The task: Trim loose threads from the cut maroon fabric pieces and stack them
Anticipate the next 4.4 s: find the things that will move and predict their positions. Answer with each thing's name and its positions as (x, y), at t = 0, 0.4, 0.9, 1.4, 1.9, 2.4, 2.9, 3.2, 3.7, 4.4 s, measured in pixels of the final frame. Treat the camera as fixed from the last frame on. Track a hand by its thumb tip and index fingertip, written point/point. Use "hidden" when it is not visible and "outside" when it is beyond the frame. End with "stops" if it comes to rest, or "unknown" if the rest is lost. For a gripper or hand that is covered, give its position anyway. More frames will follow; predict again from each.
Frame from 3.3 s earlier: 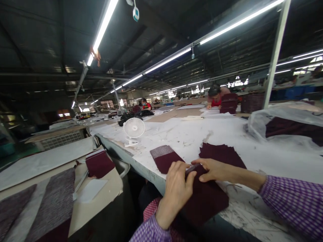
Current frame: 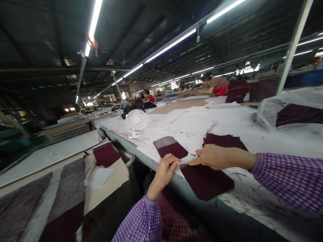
maroon fabric piece: (207, 180) (205, 179) (203, 180) (204, 178) (225, 142) stops
maroon fabric piece: (170, 147) (170, 147) (170, 147) (170, 147) (169, 146) (172, 149) (130, 149) (155, 152) (203, 175) (205, 172)
left hand: (181, 161)/(183, 164) (180, 163)/(182, 168) (176, 162)/(179, 164) (176, 158)/(176, 154) (173, 153)/(174, 155) (168, 152)/(170, 153) (126, 149)/(124, 150) (153, 154)/(153, 156) (192, 158)/(192, 152) (194, 155)/(200, 155)
right hand: (205, 160)/(190, 164) (205, 159)/(187, 164) (201, 159)/(182, 166) (197, 163)/(191, 161) (220, 134)/(217, 130) (189, 140)/(187, 143) (174, 152)/(172, 150) (175, 141)/(172, 150) (200, 162)/(191, 154) (206, 150)/(204, 153)

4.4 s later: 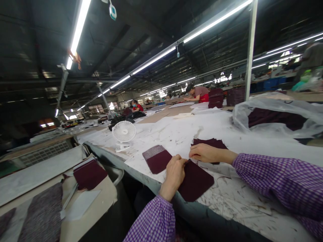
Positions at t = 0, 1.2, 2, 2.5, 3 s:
left hand: (183, 164)/(188, 162) (184, 163)/(189, 164) (176, 168)/(179, 170) (168, 168)/(171, 172) (166, 171)/(169, 175)
right hand: (193, 157)/(192, 161) (191, 157)/(187, 159) (191, 163)/(183, 168) (189, 164)/(178, 169) (189, 162)/(175, 170)

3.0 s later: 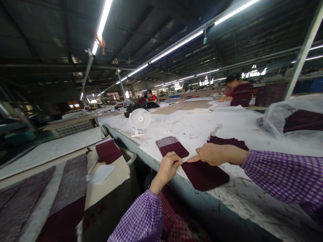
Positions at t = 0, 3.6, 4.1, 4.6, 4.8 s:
maroon fabric piece: (205, 173) (228, 146) stops
left hand: (180, 161)/(183, 165) (132, 190)/(130, 193) unknown
right hand: (204, 157)/(189, 162) (174, 153)/(171, 149) (175, 154)/(173, 152) (173, 152)/(170, 150) (174, 150)/(173, 152)

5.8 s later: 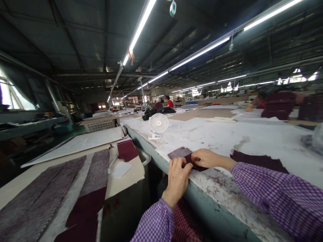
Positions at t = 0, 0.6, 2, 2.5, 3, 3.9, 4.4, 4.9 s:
maroon fabric piece: (189, 159) (191, 163) (195, 161) (233, 144) (260, 165) stops
maroon fabric piece: hidden hidden (192, 171) (195, 164) (230, 195) (242, 204) stops
left hand: (188, 168)/(191, 166) (185, 171)/(188, 172) (184, 163)/(187, 165) (188, 154)/(190, 156) (220, 183)/(209, 160) (229, 176)/(234, 179) (230, 177)/(236, 181) (231, 177)/(238, 181)
right hand: (198, 163)/(197, 165) (195, 162)/(192, 161) (197, 152)/(199, 157) (234, 130)/(236, 136) (234, 173)/(224, 154) (244, 173)/(237, 175) (245, 175)/(241, 179) (244, 177)/(243, 181)

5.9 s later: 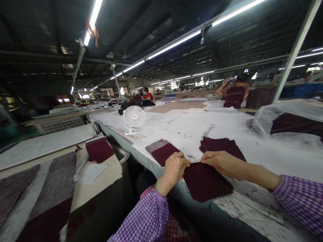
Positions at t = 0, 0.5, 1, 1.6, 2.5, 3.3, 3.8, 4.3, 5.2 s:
maroon fabric piece: (207, 182) (205, 182) (204, 182) (204, 182) hidden (220, 146) stops
maroon fabric piece: (162, 151) (162, 151) (162, 151) (162, 151) (163, 150) (142, 150) (147, 145) (141, 148) (141, 147)
left hand: (189, 162)/(191, 166) (187, 163)/(189, 165) (181, 163)/(183, 168) (174, 158)/(176, 159) (174, 160)/(176, 158) (133, 145)/(133, 146) (140, 140)/(135, 139) (161, 157)/(163, 156) (162, 160)/(162, 158)
right hand: (209, 162)/(203, 168) (208, 162)/(191, 164) (208, 161)/(188, 165) (199, 161)/(180, 167) unknown

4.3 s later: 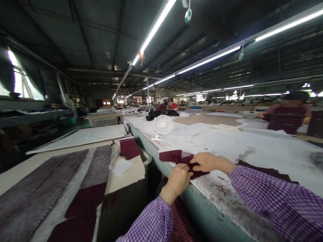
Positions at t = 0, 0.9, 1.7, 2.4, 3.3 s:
maroon fabric piece: (171, 157) (170, 155) (203, 126) (203, 142) (207, 165)
maroon fabric piece: (195, 167) (195, 167) (191, 146) (183, 161) (178, 167)
left hand: (190, 170)/(191, 170) (190, 174)/(190, 171) (192, 168)/(184, 162) (182, 159)/(182, 159) (197, 189)/(191, 167)

